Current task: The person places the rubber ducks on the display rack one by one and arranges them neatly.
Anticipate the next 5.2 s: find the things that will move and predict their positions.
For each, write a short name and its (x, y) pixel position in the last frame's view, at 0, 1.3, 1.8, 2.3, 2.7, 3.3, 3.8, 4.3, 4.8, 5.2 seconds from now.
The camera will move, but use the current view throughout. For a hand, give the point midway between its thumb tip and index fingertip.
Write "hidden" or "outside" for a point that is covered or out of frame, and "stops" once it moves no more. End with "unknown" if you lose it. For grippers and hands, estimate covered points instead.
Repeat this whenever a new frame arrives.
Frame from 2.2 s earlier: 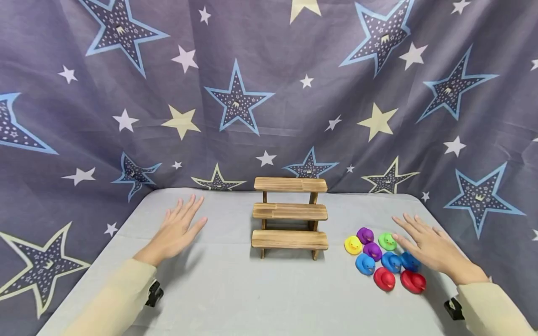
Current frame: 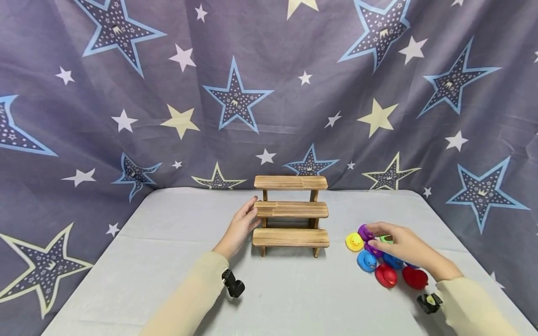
yellow rubber duck: (355, 242) (355, 241) (354, 241) (356, 237) (359, 224) (350, 204) (326, 196) (298, 190) (283, 185) (276, 182)
right hand: (361, 235) (344, 241) (344, 241) (346, 236) (349, 223) (340, 203) (318, 196) (291, 191) (275, 186) (268, 182)

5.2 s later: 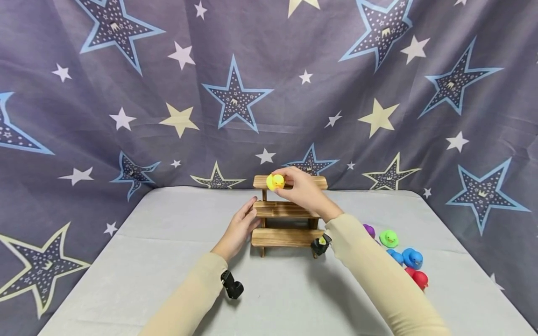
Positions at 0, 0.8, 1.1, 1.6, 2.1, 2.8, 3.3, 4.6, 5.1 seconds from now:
right hand: (268, 182) (262, 177) (262, 177) (262, 176) (264, 176) (274, 183) (293, 192) (341, 234) (356, 252)

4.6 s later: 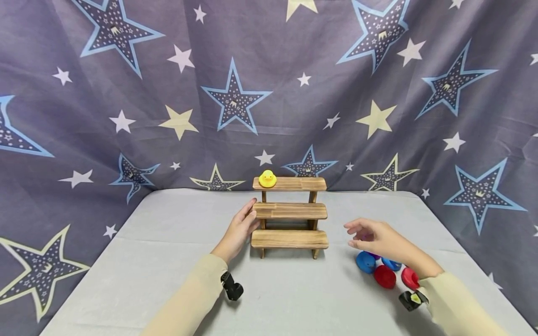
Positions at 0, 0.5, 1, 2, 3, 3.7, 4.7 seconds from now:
blue rubber duck: (365, 262) (365, 262) (365, 262) (366, 262) (366, 258) (361, 245) (336, 212)
right hand: (340, 234) (355, 253) (356, 257) (356, 261) (356, 258) (351, 246) (327, 212)

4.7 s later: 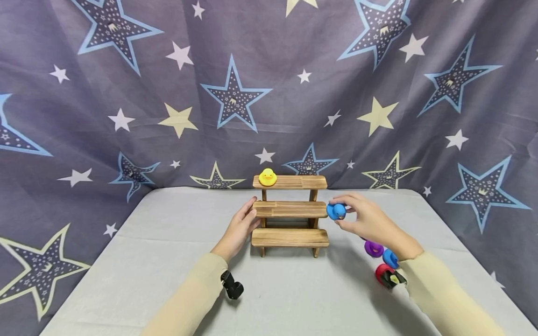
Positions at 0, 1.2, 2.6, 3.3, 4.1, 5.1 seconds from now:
blue rubber duck: (336, 211) (300, 184) (291, 177) stops
right hand: (328, 211) (292, 185) (284, 176) (283, 176) (288, 175) (317, 195)

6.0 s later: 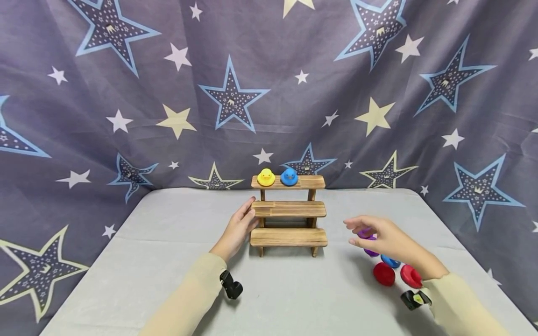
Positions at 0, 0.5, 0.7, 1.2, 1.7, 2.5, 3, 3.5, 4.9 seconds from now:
red rubber duck: (384, 274) (384, 274) (384, 274) (383, 273) (384, 274) (383, 274) (380, 269) (373, 254) (333, 198)
right hand: (340, 231) (358, 252) (363, 258) (370, 267) (372, 274) (371, 273) (370, 269) (362, 255) (324, 199)

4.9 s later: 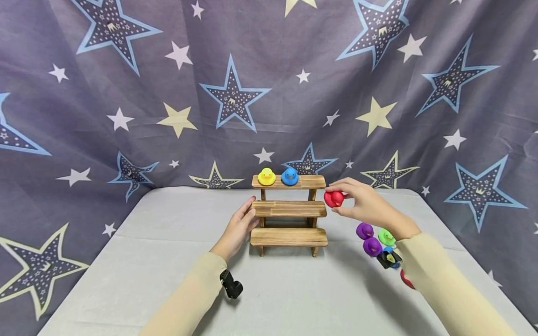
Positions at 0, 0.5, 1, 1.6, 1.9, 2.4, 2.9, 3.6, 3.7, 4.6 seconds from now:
red rubber duck: (334, 198) (323, 186) (316, 181) (312, 177) stops
right hand: (325, 199) (314, 188) (307, 182) (302, 178) (302, 177) (302, 177) (309, 177) (324, 185) (327, 186) (344, 215)

